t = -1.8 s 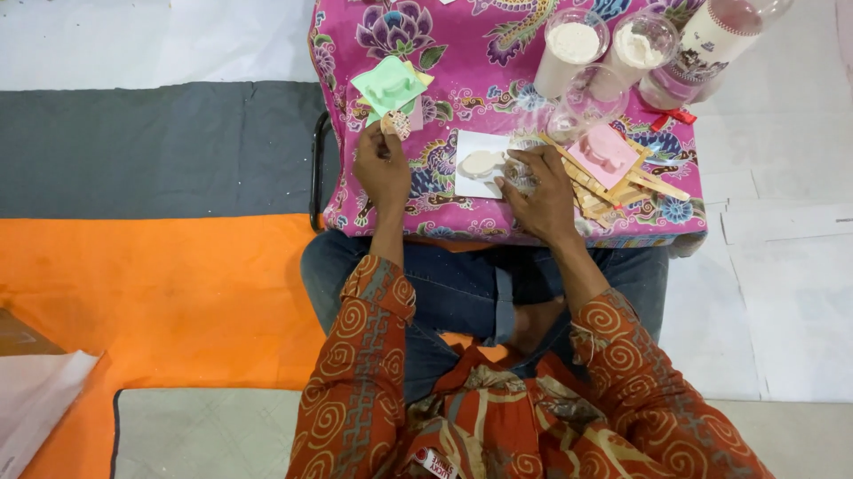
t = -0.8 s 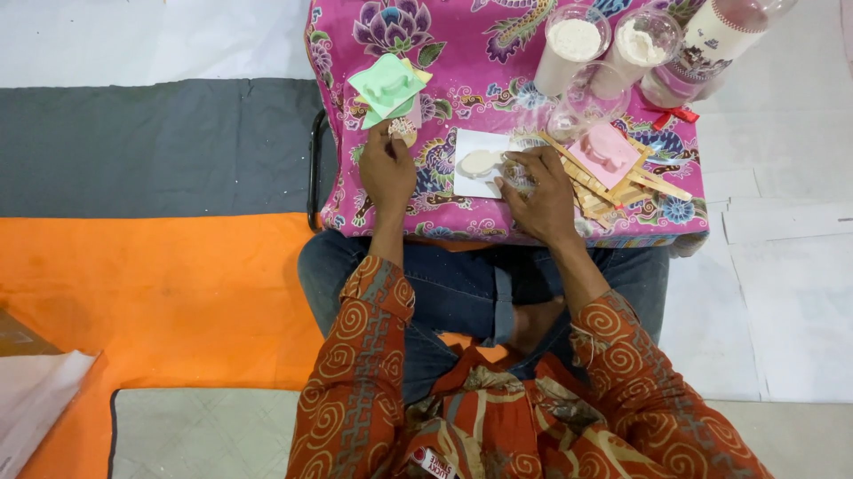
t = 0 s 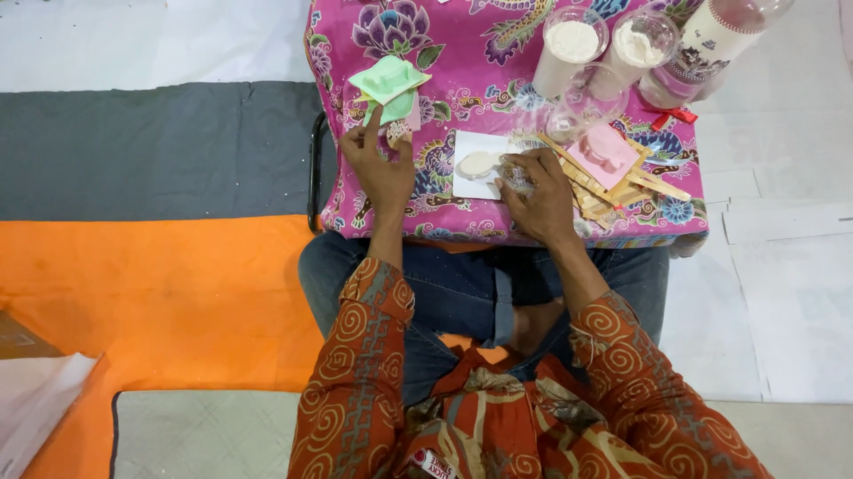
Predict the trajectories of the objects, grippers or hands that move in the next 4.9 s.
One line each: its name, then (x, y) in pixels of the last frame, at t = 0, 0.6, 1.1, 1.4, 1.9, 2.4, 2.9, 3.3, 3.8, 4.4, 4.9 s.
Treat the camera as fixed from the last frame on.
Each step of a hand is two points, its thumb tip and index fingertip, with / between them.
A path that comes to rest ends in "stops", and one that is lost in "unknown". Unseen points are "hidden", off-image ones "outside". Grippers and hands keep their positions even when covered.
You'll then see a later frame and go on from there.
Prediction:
green shell silicone mold: (392, 108) (385, 105) (391, 106) (385, 109) (398, 112) (392, 108) (391, 108) (414, 126) (454, 144) (453, 144) (472, 157)
green rectangular silicone mold: (388, 79) (378, 65) (373, 70) (367, 62) (392, 63) (381, 71) (382, 71) (384, 83) stops
yellow silicone mold: (403, 82) (394, 82) (395, 85) (402, 79) (412, 84) (407, 82) (408, 82) (418, 94) stops
round sprinkled cookie-shaped piece: (399, 133) (399, 133) (399, 133) (399, 133) hidden hidden hidden (407, 158) (417, 152) (424, 145) (437, 152)
left hand: (401, 143)/(381, 107) (402, 118)/(361, 69) (376, 96)/(354, 72) (399, 118)/(339, 64) (423, 125)/(371, 60) (401, 115)/(357, 80) (406, 115)/(367, 84) (431, 139)/(408, 109) (435, 133)/(439, 130) (455, 165)/(441, 146) (467, 169)/(459, 154)

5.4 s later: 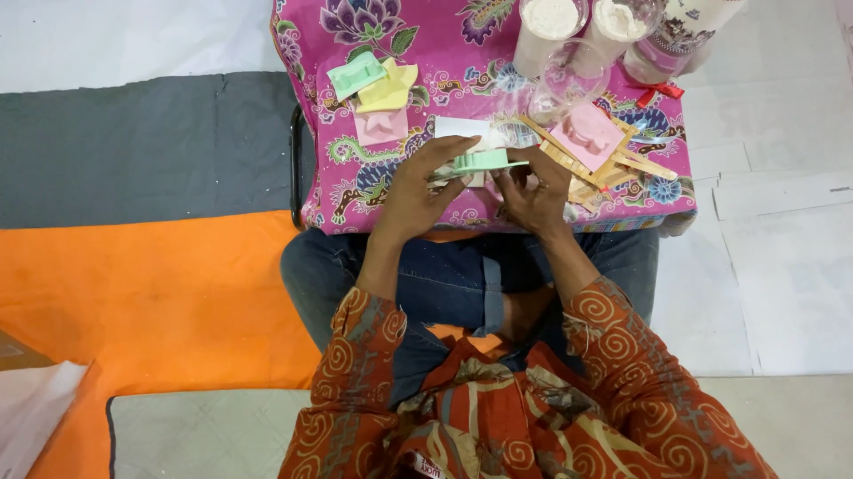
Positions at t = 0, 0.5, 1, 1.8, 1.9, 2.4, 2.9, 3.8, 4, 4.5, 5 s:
green shell silicone mold: (482, 162) (503, 151) (492, 165) (491, 178) (491, 181) (483, 221) hidden hidden (528, 274) (545, 356) (537, 352)
round sprinkled cookie-shaped piece: (444, 174) (457, 175) (450, 172) (442, 183) (443, 184) (456, 196) (476, 211) (506, 248) (490, 288) (505, 326) hidden
left hand: (470, 178)/(476, 144) (479, 179)/(462, 173) (448, 163)/(443, 143) (468, 183)/(457, 181) (468, 178)/(460, 185) (489, 192)/(474, 198) (494, 247)/(478, 244) (529, 271)/(495, 276) (542, 308)/(500, 302) (548, 336)/(512, 338) (550, 336)/(544, 344)
right hand: (493, 165)/(500, 153) (518, 160)/(528, 160) (507, 167)/(521, 163) (516, 165)/(526, 162) (514, 169)/(523, 163) (490, 208)/(494, 168) (491, 239)/(491, 238) (522, 274)/(520, 270) (527, 300)/(532, 301) (553, 312)/(551, 343) (557, 335)/(553, 346)

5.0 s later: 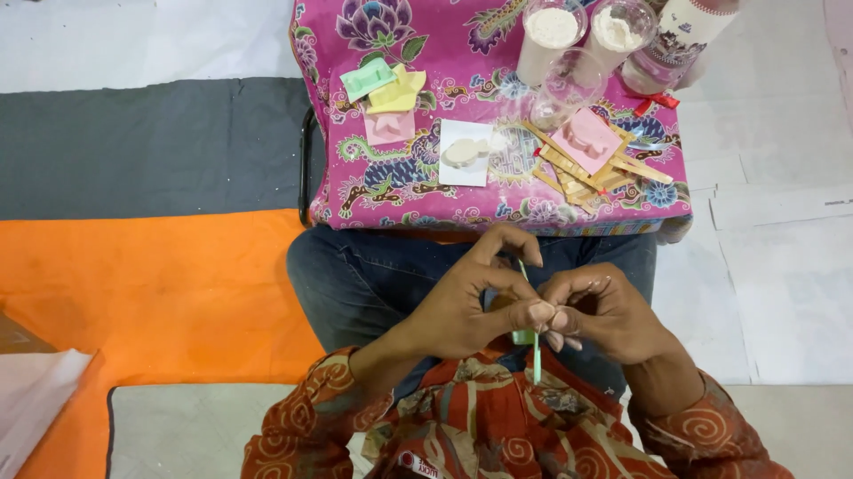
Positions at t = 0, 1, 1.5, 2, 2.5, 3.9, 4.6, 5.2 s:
green shell silicone mold: (530, 330) (471, 327) (483, 333) (473, 341) (452, 225) (467, 139) (471, 160) (475, 161)
left hand: (543, 308)/(537, 319) (474, 262)/(467, 244) (485, 358)/(475, 315) (473, 327)/(477, 309) (445, 218)/(438, 191) (449, 162)/(439, 129) (445, 171)/(446, 165) (445, 173)/(450, 168)
right hand: (550, 314)/(546, 327) (548, 270)/(547, 295) (516, 299)/(518, 304) (511, 304)/(516, 309) (493, 308)/(494, 288) (506, 161)/(510, 155) (509, 167)/(511, 148) (511, 183)/(511, 149)

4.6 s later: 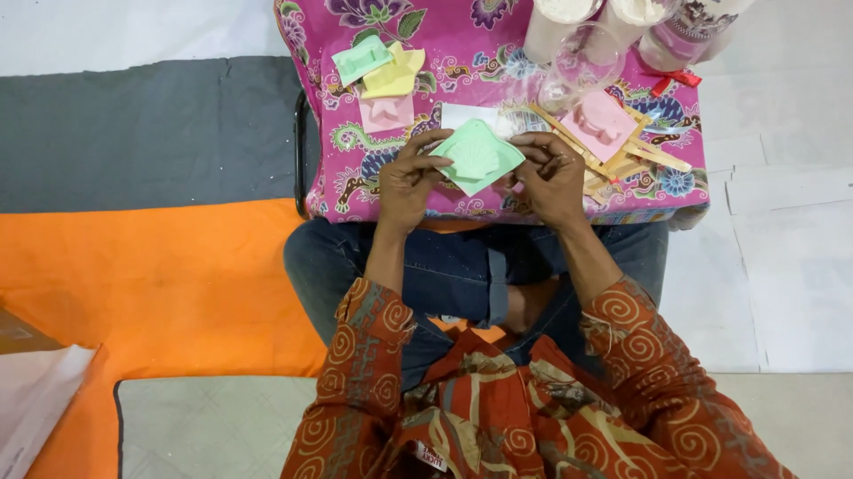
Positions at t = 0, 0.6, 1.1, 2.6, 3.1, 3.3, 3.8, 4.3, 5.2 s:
green shell silicone mold: (476, 157) (481, 157) (487, 167) (495, 173) (487, 152) (474, 142) (467, 144) (456, 138) (455, 131)
left hand: (448, 167)/(450, 161) (449, 168)/(453, 164) (470, 149)/(476, 143) (477, 143)/(481, 141) (481, 168)/(471, 135) (455, 148)/(435, 102) (476, 170)/(461, 129) (466, 161)/(442, 119) (455, 161)/(431, 110)
right hand: (517, 161)/(519, 140) (519, 178)/(519, 140) (506, 187)/(514, 146) (523, 183)/(523, 142) (517, 171)/(523, 139) (500, 172)/(519, 115) (502, 174)/(509, 130) stops

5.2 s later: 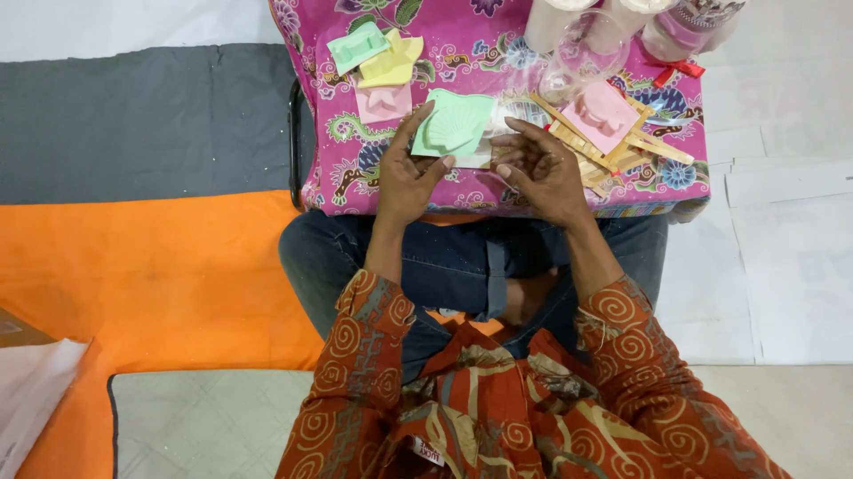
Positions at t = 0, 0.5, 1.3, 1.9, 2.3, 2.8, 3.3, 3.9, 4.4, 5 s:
green shell silicone mold: (454, 125) (471, 142) (473, 150) (483, 153) (486, 158) (487, 158) (487, 157) (490, 155) (498, 149) (511, 141)
left hand: (454, 156)/(430, 104) (462, 168)/(447, 115) (447, 159)/(450, 124) (457, 168)/(457, 128) (461, 173)/(462, 133) (459, 172)/(461, 134) (459, 171)/(461, 133) (455, 162)/(449, 125) (404, 119)/(355, 93) (403, 115)/(362, 102)
right hand: (499, 170)/(509, 119) (499, 173)/(511, 124) (496, 173)/(501, 149) (493, 185)/(503, 142) (484, 192)/(496, 139) (483, 191)/(493, 141) (482, 193)/(493, 143) (487, 180)/(501, 137) (489, 169)/(512, 132) (510, 164)/(527, 130)

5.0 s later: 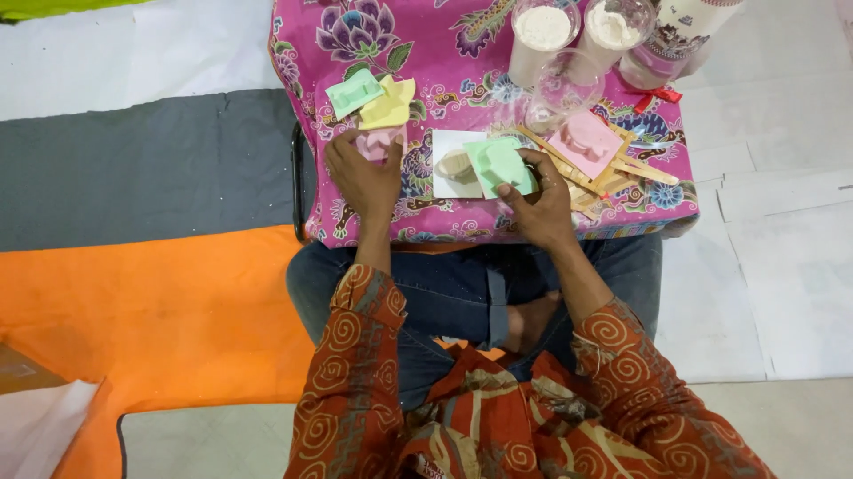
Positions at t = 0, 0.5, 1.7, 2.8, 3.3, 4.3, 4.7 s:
green shell silicone mold: (500, 166) (501, 159) (510, 155) (512, 154) (517, 153) (511, 155) (470, 220)
white fish-shaped plaster cast: (456, 164) (456, 164) (456, 164) (458, 159) (459, 156) (450, 145) (449, 123)
left hand: (398, 146)/(359, 135) (397, 143)/(359, 132) (466, 190)/(449, 134) (464, 177)/(454, 123) (465, 168)/(460, 128) (458, 157)/(438, 128) (453, 129)/(430, 123)
right hand: (500, 188)/(515, 156) (506, 181)/(519, 144) (518, 175)/(522, 136) (521, 172)/(523, 138) (524, 171)/(525, 136) (519, 178)/(521, 139) (481, 250)/(470, 199)

